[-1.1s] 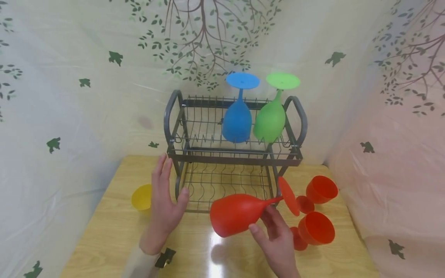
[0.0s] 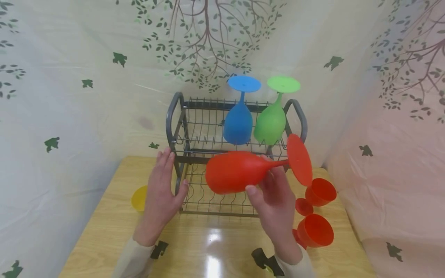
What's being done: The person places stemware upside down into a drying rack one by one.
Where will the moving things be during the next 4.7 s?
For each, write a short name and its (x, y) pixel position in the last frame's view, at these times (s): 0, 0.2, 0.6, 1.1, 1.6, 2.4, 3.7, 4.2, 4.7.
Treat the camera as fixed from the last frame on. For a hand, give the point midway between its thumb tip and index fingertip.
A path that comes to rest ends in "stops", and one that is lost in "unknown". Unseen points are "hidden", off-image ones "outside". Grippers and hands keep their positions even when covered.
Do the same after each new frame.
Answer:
red plastic wine glass: (247, 170) (241, 155) (232, 129) (212, 110) (204, 109) (196, 113) stops
left hand: (179, 168) (180, 167) (179, 167) (179, 167) (178, 168) (179, 168) (180, 170) (180, 176) (172, 189)
right hand: (254, 171) (250, 157) (241, 129) (218, 109) (206, 105) (199, 111) (214, 120) (233, 155) (242, 184)

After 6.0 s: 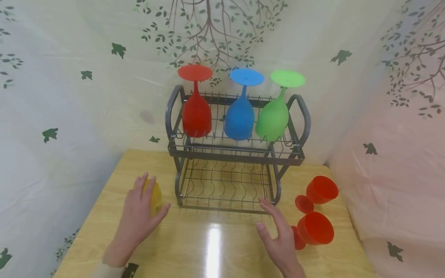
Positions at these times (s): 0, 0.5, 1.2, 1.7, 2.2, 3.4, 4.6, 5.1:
yellow plastic wine glass: (154, 197) (154, 197) (158, 214) (155, 235) (164, 250) (199, 232) (216, 223) (228, 224)
left hand: (163, 190) (156, 188) (152, 193) (148, 201) (153, 205) (175, 205) (199, 206) (207, 204)
right hand: (259, 213) (257, 217) (255, 221) (254, 221) (258, 218) (259, 215) (252, 219) (247, 216)

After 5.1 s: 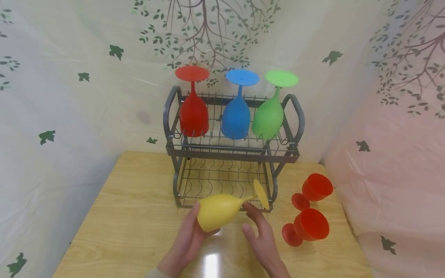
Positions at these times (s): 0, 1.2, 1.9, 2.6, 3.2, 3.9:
yellow plastic wine glass: (224, 209) (236, 210) (253, 196) (258, 187) (256, 185) (253, 184)
left hand: (205, 202) (207, 206) (188, 206) (184, 208) (187, 213) (185, 216)
right hand: (244, 213) (246, 211) (261, 198) (264, 186) (261, 184) (257, 184)

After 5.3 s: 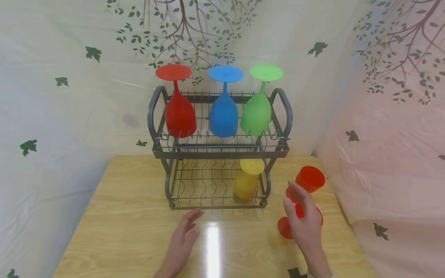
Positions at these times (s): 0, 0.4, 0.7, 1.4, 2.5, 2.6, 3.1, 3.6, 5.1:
red plastic wine glass: (298, 215) (298, 215) (298, 215) (298, 215) (312, 219) (312, 219) (305, 220) (284, 221) (212, 220)
left hand: (201, 218) (228, 218) (246, 217) (297, 222) (317, 216) (316, 216) (310, 216) (287, 213) (194, 209)
right hand: (288, 190) (315, 196) (326, 202) (331, 215) (329, 223) (330, 223) (327, 219) (318, 216) (281, 207)

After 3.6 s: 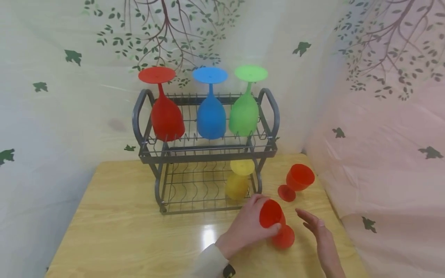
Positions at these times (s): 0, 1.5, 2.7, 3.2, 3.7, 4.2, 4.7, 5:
red plastic wine glass: (275, 221) (203, 223) (212, 215) (217, 214) (220, 216) (220, 215) (218, 203) (217, 197)
left hand: (278, 213) (184, 213) (192, 210) (197, 209) (200, 212) (187, 213) (171, 209) (168, 208)
right hand: (309, 214) (272, 206) (240, 216) (232, 213) (229, 214) (230, 212) (225, 203) (223, 196)

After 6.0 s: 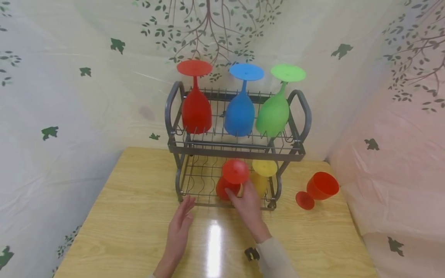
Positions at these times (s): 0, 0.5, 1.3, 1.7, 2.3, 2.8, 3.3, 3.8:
right hand: (231, 181) (230, 181) (239, 189) (263, 196) (301, 198) (330, 197) (335, 193) (329, 190)

